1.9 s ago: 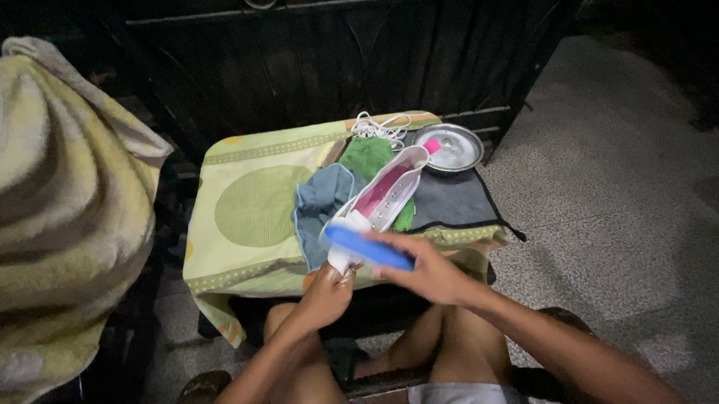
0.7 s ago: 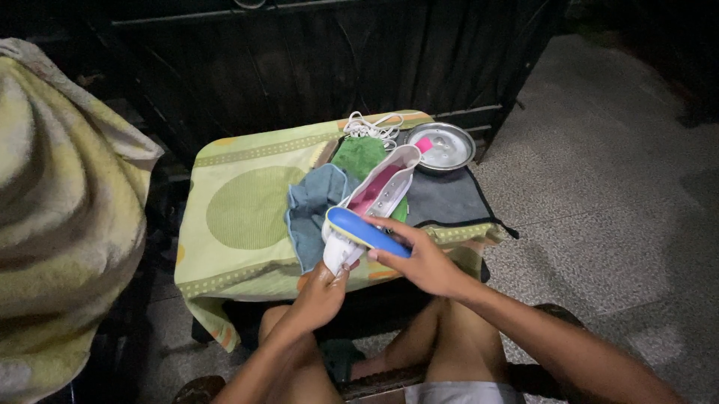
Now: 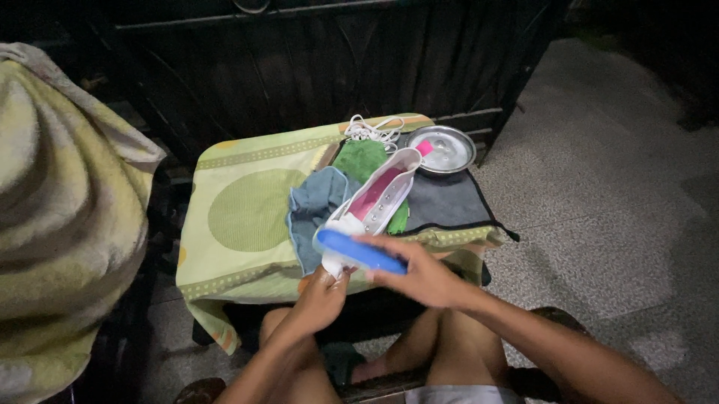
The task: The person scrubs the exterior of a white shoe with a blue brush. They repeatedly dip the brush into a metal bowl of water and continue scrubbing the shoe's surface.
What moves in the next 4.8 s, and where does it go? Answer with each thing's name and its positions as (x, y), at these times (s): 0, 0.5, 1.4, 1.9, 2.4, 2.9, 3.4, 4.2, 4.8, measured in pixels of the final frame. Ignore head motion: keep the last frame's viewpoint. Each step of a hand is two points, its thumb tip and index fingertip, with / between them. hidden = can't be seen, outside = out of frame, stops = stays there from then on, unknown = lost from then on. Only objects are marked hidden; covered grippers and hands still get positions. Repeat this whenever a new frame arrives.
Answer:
blue scrub brush: (362, 251) (368, 238) (360, 254) (357, 264) (370, 232) (355, 271) (357, 269) (370, 235) (368, 237)
left hand: (345, 265)/(350, 270) (347, 269)/(349, 252) (343, 273)/(349, 262) (341, 282)/(337, 299) (344, 268)/(353, 257) (340, 286)/(348, 272) (337, 285)/(341, 283) (344, 272)/(349, 256) (343, 273)/(349, 256)
right hand: (367, 274)/(355, 234) (372, 262)/(360, 226) (368, 277)/(354, 245) (367, 288)/(351, 251) (372, 255)/(366, 218) (369, 294)/(346, 257) (368, 291)/(346, 256) (374, 254)/(364, 220) (373, 258)/(361, 225)

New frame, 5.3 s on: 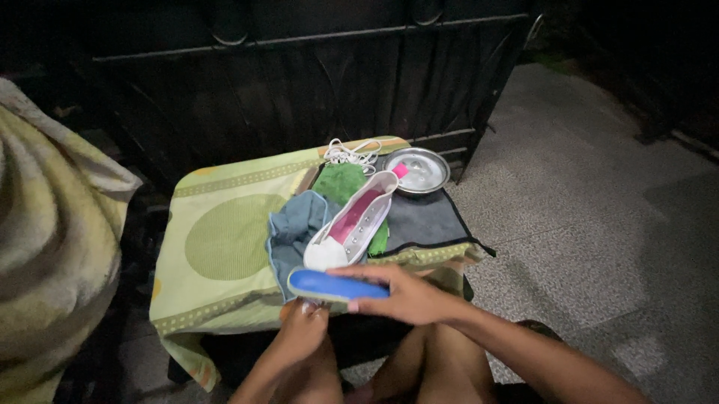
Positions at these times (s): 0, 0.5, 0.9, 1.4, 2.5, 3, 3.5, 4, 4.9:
blue scrub brush: (338, 287) (352, 256) (339, 293) (354, 253) (342, 285) (351, 259) (342, 280) (347, 265) (348, 260)
left hand: (324, 307)/(333, 309) (327, 296)/(327, 276) (323, 310)/(336, 300) (330, 293)/(330, 273) (319, 309)/(327, 309) (327, 295)/(325, 275) (325, 297)/(328, 290) (327, 295)/(327, 275) (325, 294)/(328, 278)
right hand: (351, 308)/(331, 273) (357, 277)/(344, 242) (353, 317)/(329, 280) (358, 273)/(347, 235) (353, 308)/(333, 272) (354, 281)/(343, 245) (353, 302)/(336, 269) (355, 286)/(339, 252) (355, 279)/(342, 245)

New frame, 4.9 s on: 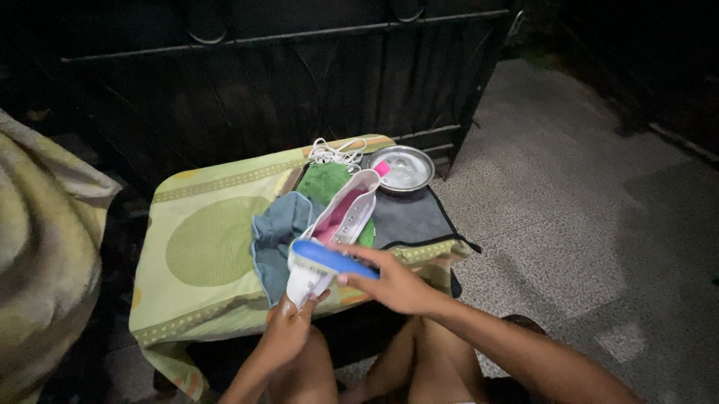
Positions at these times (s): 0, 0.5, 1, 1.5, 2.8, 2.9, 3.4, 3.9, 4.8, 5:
blue scrub brush: (334, 260) (323, 290) (336, 256) (328, 288) (334, 272) (329, 280) (342, 244) (330, 261) (333, 253) (318, 283)
left hand: (313, 295)/(316, 278) (306, 306)/(317, 302) (312, 296)/(314, 275) (311, 301)/(320, 280) (314, 296)/(314, 278) (315, 296)/(317, 281) (312, 285)/(305, 282) (311, 287)/(309, 280) (250, 265)/(306, 251) (251, 269)/(306, 252)
right hand: (340, 279)/(327, 245) (336, 310)/(313, 278) (341, 273)/(328, 243) (342, 311)/(316, 275) (342, 295)/(327, 261) (337, 302)/(322, 268) (345, 261)/(338, 230) (339, 281)/(330, 250) (334, 269)/(326, 233) (327, 303)/(313, 270)

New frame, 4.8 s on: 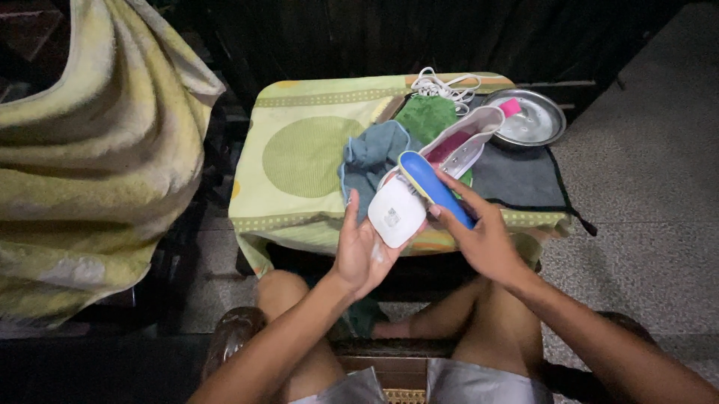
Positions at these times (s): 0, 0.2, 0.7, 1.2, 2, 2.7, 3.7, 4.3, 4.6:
blue scrub brush: (435, 191) (411, 218) (409, 224) (434, 201) (417, 222) (442, 191) (429, 216) (415, 224) (413, 223)
left hand: (349, 183)/(405, 183) (348, 187)/(404, 184) (362, 190)/(394, 182) (363, 190)/(388, 182) (355, 186)/(386, 180) (387, 199)/(392, 190) (356, 183)/(380, 181) (362, 192)/(384, 191) (366, 195)/(386, 192)
right hand: (432, 208)/(433, 168) (417, 240)/(409, 204) (411, 249)/(407, 204) (433, 223)/(438, 183) (417, 240)/(418, 212) (438, 211)/(447, 172) (423, 232)/(435, 206) (410, 244)/(419, 212) (409, 246)/(417, 212)

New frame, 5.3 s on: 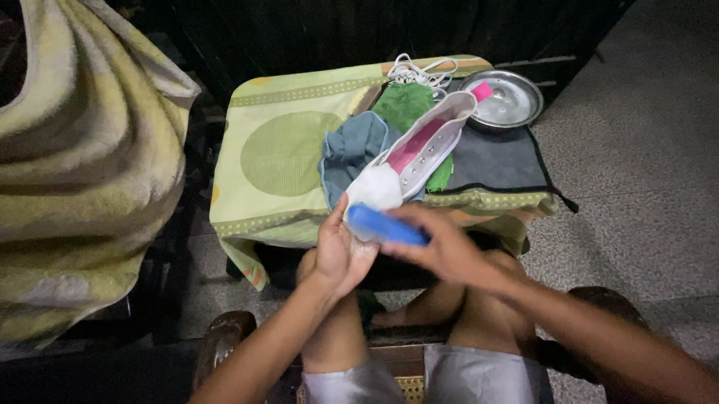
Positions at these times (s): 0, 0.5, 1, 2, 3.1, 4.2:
blue scrub brush: (386, 227) (398, 210) (419, 184) (382, 237) (387, 220) (405, 203)
left hand: (345, 190)/(372, 184) (343, 195)/(374, 187) (343, 190)/(371, 183) (336, 181)/(374, 176) (381, 230)/(380, 202) (382, 232)/(384, 211)
right hand: (386, 246)/(386, 211) (395, 234)/(401, 199) (414, 202)/(422, 172) (381, 261)/(380, 221) (390, 241)/(386, 204) (410, 224)/(400, 187)

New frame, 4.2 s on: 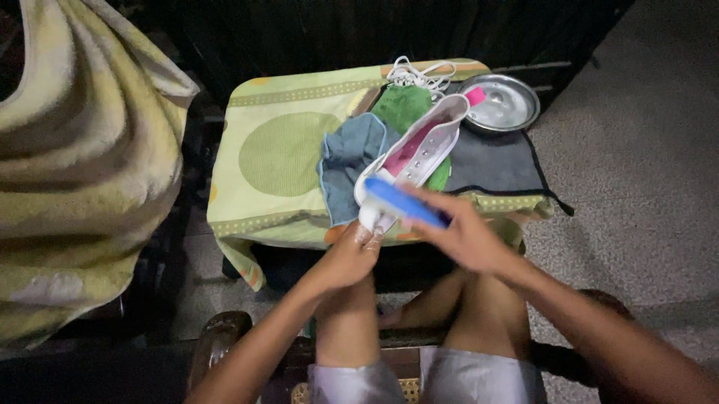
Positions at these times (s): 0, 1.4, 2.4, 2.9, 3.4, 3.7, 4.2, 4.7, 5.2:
blue scrub brush: (404, 203) (398, 212) (414, 193) (399, 213) (395, 219) (394, 215) (384, 232) (560, 68) (507, 98)
left hand: (380, 232)/(382, 211) (360, 197)/(375, 188) (340, 185)/(368, 177) (392, 225)/(387, 226) (381, 236)/(381, 232) (345, 191)/(379, 186) (342, 182)/(374, 176) (356, 198)/(372, 182) (345, 188)/(364, 178)
right hand: (409, 224)/(399, 187) (399, 234)/(393, 192) (409, 212)/(412, 178) (397, 233)/(391, 193) (397, 238)/(387, 200) (395, 234)/(388, 197) (385, 249)/(376, 218) (553, 98)/(569, 88) (508, 111)/(523, 97)

